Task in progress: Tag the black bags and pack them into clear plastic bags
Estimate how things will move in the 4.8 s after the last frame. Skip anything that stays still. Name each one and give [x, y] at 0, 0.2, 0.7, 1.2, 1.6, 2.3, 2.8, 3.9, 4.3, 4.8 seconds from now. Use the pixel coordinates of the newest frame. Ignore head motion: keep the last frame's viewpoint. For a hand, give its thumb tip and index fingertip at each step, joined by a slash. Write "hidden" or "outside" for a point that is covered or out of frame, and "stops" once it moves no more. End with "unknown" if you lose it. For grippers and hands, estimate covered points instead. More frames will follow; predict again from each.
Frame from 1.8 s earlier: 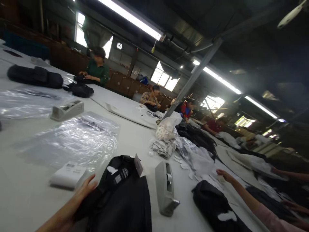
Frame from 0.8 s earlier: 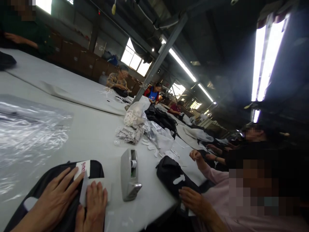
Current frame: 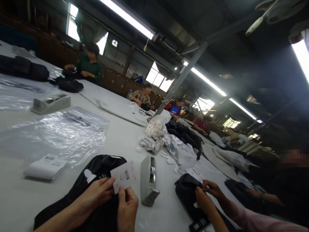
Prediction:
black bag: [92, 193] [92, 193] [92, 193] [92, 193] [92, 193] [92, 193] [92, 193] [102, 181] [101, 181] [106, 177]
bunch of hang tags: [124, 177] [118, 180] [125, 189] [90, 191] [83, 186] [80, 188] [78, 190] [70, 180] [73, 170] [91, 195]
small white price sticker: [116, 157] [116, 157] [116, 157] [116, 157] [111, 156] [98, 164] hidden hidden hidden hidden
left hand: [115, 176]/[117, 180] [119, 176]/[121, 175] [100, 161]/[94, 167] [96, 181]/[99, 177] [85, 179]/[90, 171] [86, 174]/[94, 167] [86, 172]/[91, 168] [86, 162]/[92, 166] [87, 159]/[84, 163] [96, 183]/[95, 186]
right hand: [123, 185]/[117, 191] [122, 194]/[130, 186] [125, 191]/[126, 187] [106, 189]/[100, 185] [114, 152]/[115, 155] [106, 167]/[101, 167] [85, 184]/[88, 186] [105, 167]/[105, 171] [105, 175]/[114, 173] [112, 175]/[110, 175]

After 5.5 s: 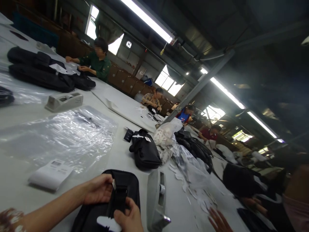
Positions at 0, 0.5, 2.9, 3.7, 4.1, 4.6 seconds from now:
black bag: [111, 203] [104, 219] [103, 186] [104, 180] stops
bunch of hang tags: [114, 186] [116, 190] [103, 174] stops
clear plastic bag: [65, 139] [65, 139] [65, 139] [72, 133] [68, 133] [73, 133]
folded strip of white barcode labels: [51, 175] [51, 175] [55, 169] [38, 186] [48, 182] [48, 182]
left hand: [118, 181]/[119, 187] [114, 182]/[109, 169] [51, 159]/[53, 151] [28, 180]/[32, 164] [64, 137]/[68, 146] [101, 134]/[96, 140]

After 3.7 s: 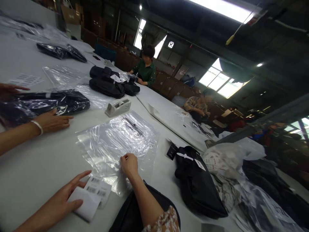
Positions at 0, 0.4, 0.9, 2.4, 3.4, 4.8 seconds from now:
clear plastic bag: [120, 147] [117, 149] [120, 151] [129, 165] [164, 192] [168, 189]
folded strip of white barcode labels: [90, 197] [97, 194] [97, 194] hidden hidden hidden
left hand: [84, 193]/[89, 172] [114, 154]/[116, 163] [146, 154]/[139, 159] [137, 152]/[140, 155] [148, 185]/[138, 183] unknown
right hand: [124, 158]/[122, 160] [142, 149]/[138, 153] [162, 160]/[159, 160] [174, 186]/[176, 186] [186, 195]/[192, 208] outside

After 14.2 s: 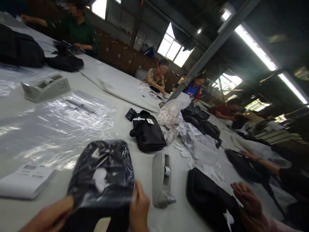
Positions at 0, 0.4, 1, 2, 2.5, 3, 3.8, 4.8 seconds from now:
black bag: [102, 187] [113, 170] [105, 173] [105, 179] [104, 165] [101, 171] [99, 176] [99, 176]
bunch of hang tags: [97, 153] [110, 142] [100, 148] [97, 150] stops
clear plastic bag: [102, 177] [113, 171] [101, 191] [103, 192] [101, 181] [87, 205] [96, 188] [97, 183]
right hand: [140, 174]/[142, 170] [140, 193]/[135, 184] [134, 221]/[132, 211] [84, 212]/[90, 195] outside/[105, 220] [115, 213]/[120, 189] [137, 231]/[134, 216] [123, 227]/[117, 223]

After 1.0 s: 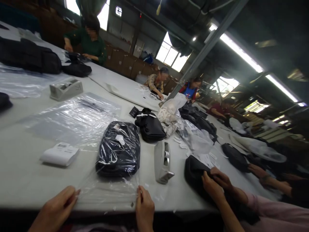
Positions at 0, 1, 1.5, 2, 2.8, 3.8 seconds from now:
clear plastic bag: [116, 164] [118, 164] [114, 159] [111, 164] [112, 161] [115, 154]
left hand: [82, 184]/[75, 192] [86, 197]/[97, 188] unknown
right hand: [143, 182]/[141, 178] [105, 176]/[110, 163] [117, 194]/[122, 181] [132, 164]/[136, 149] [146, 191]/[143, 179] [137, 179]/[132, 178]

